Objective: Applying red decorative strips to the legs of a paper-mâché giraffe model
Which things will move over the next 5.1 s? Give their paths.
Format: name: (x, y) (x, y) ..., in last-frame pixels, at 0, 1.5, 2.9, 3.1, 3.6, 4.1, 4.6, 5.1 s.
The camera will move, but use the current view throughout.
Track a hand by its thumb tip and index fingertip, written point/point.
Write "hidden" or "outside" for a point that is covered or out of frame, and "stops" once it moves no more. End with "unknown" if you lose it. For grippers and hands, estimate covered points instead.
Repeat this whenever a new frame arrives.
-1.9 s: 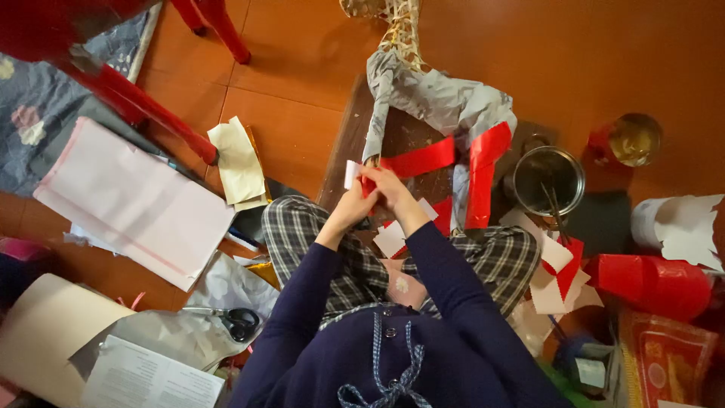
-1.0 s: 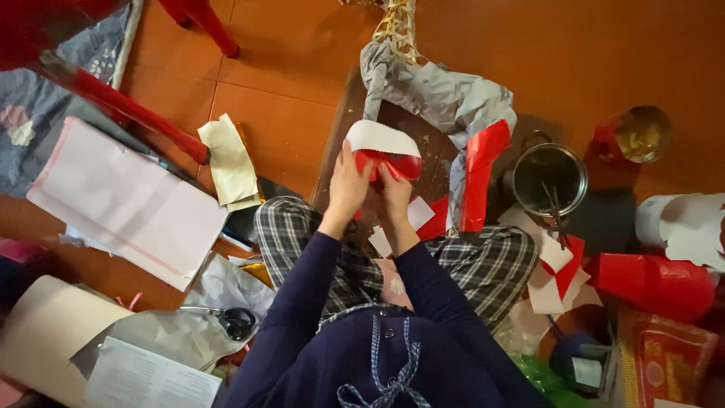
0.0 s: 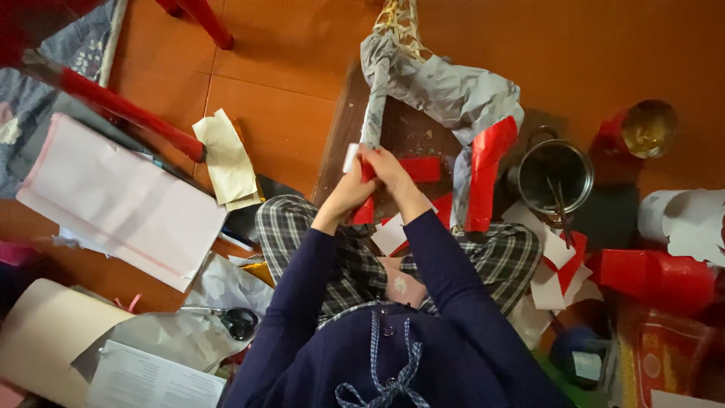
paper-mâché giraffe model: (436, 91) (441, 90) (442, 88) (442, 90) (445, 92) (451, 92) (448, 100) (445, 104)
red paper strip with white back: (402, 169) (391, 138) (405, 124) (384, 129) (354, 123) (379, 103) (381, 102) (375, 106)
thin glue stick: (560, 207) (560, 207) (560, 207) (560, 207) (560, 207) (560, 207) (564, 201) (557, 190)
left hand: (380, 181)/(365, 155) (379, 152)/(358, 137) (391, 138)/(368, 122) (386, 142)/(368, 124) (394, 158)/(362, 108) (373, 109)/(361, 73) (385, 114)/(388, 96) (382, 111)/(388, 94)
right hand: (357, 145)/(357, 153) (401, 156)/(388, 173) (383, 124)/(381, 144) (380, 146)/(377, 161) (367, 110)/(363, 122) (445, 133)/(449, 117) (572, 218)/(566, 217) (561, 221)/(557, 217)

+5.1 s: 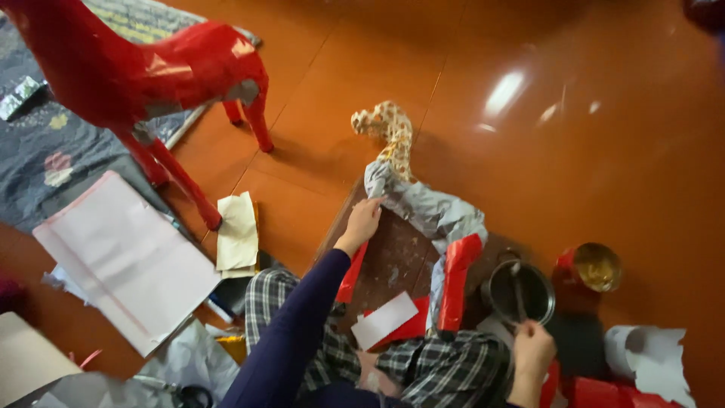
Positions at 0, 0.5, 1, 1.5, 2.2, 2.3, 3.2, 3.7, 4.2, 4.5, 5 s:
paper-mâché giraffe model: (428, 211) (417, 206) (400, 216) (406, 204) (411, 205) (413, 208) (419, 204) (420, 199) (417, 199) (430, 204) (393, 148)
red paper strip with white back: (374, 204) (359, 202) (343, 211) (353, 198) (364, 206) (366, 208) (363, 209) (362, 213) (365, 199) stops
thin glue stick: (520, 297) (521, 322) stops
left hand: (379, 208)/(385, 197) (358, 211)/(361, 198) (358, 231)/(362, 205) (375, 204)/(373, 187) (361, 193)/(367, 192) (365, 198)/(367, 192) (373, 222)/(364, 203) (370, 278)/(355, 243) (330, 261)/(317, 247) (348, 277)/(346, 269) (291, 248)/(321, 255)
right hand: (525, 326)/(523, 324) (403, 258)/(398, 243) (406, 248)/(404, 237) (510, 290)/(526, 276) (371, 211)/(375, 212) (372, 213)/(374, 215) (364, 201)/(369, 207) (365, 194)/(362, 202) (346, 243)/(341, 252) (350, 246)/(361, 235) (433, 287)/(431, 261)

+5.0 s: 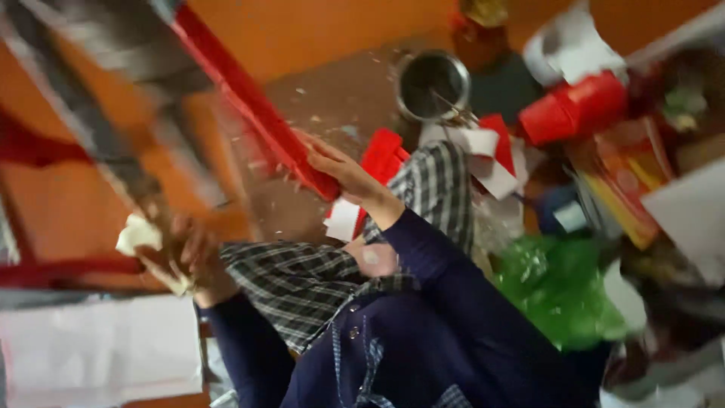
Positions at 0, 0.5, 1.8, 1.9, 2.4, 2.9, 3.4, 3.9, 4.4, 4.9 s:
paper-mâché giraffe model: (130, 51) (194, 119) (188, 128) stops
black paper sheet: (501, 82) (501, 82) (501, 82) (501, 82) (501, 82) (502, 92) (500, 94) (421, 170) (323, 239) (316, 238)
left hand: (132, 251)/(169, 230) (286, 182)/(266, 172) (254, 251)/(250, 244) (254, 251)/(250, 245) (253, 251)/(248, 245) (253, 254)/(250, 247) (253, 258)/(249, 254) (321, 231)/(327, 236) (297, 268)/(291, 250) (289, 255)/(278, 245)
right hand: (304, 159)/(290, 135) (490, 151)/(492, 154) (476, 117)/(476, 120) (474, 124)/(473, 119) (484, 113)/(492, 112) (485, 117)/(488, 116) (503, 101)/(506, 111) (388, 211)/(381, 199) (317, 223)/(331, 202) (324, 230)/(327, 208)

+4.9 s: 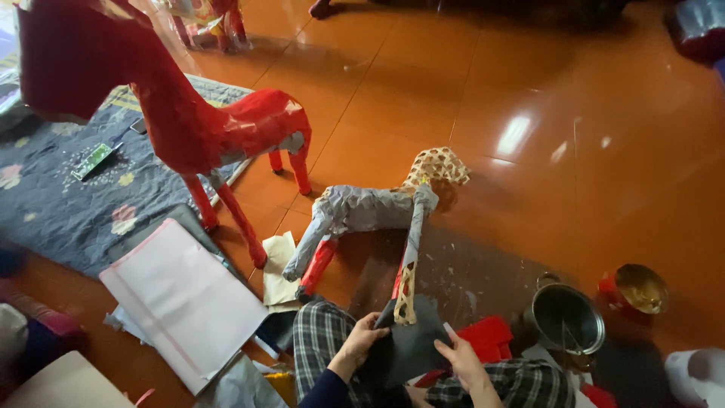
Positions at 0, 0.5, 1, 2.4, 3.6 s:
black paper sheet: (406, 342) (406, 332) (400, 329) (391, 312) (417, 333)
left hand: (390, 332)/(388, 319) (375, 313)/(371, 301) (376, 314)/(392, 323) (401, 316)/(404, 320) (418, 307)/(405, 288)
right hand: (435, 337)/(442, 325) (441, 334)/(439, 327) (442, 329)/(442, 316) (409, 308)/(410, 314) (428, 368)/(422, 374)

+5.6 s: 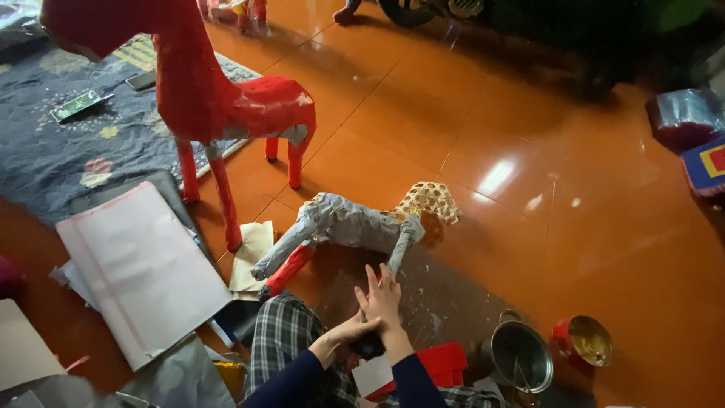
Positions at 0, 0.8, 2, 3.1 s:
black paper sheet: (367, 343) (366, 340) (373, 337) (394, 344)
left hand: (381, 318)/(376, 300) (385, 318)/(383, 326) (392, 319)/(389, 320) (392, 322)/(389, 326)
right hand: (357, 287)/(368, 265) (378, 403)/(386, 405) (379, 388)/(383, 384) outside

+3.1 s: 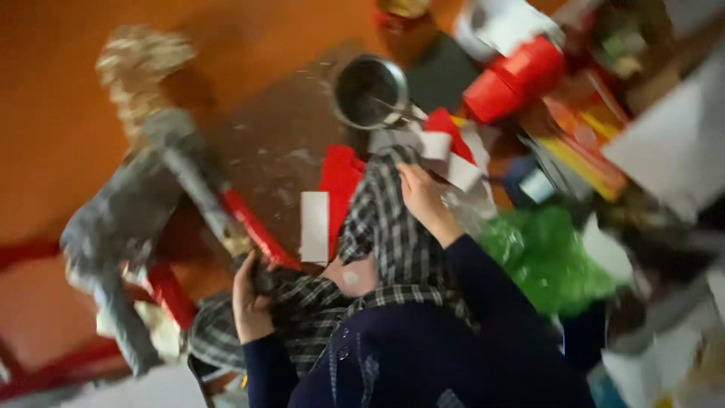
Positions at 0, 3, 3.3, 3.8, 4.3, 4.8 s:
paper-mâché giraffe model: (130, 204) (147, 224) stops
black paper sheet: (267, 278) (260, 309) stops
long red paper strip with white back: (431, 144) hidden (316, 130) (335, 244) (340, 232) (316, 213)
left hand: (255, 249)/(258, 255) outside (192, 379)/(191, 366) (230, 318)/(253, 315) (248, 291)/(252, 291) (252, 295)/(258, 302)

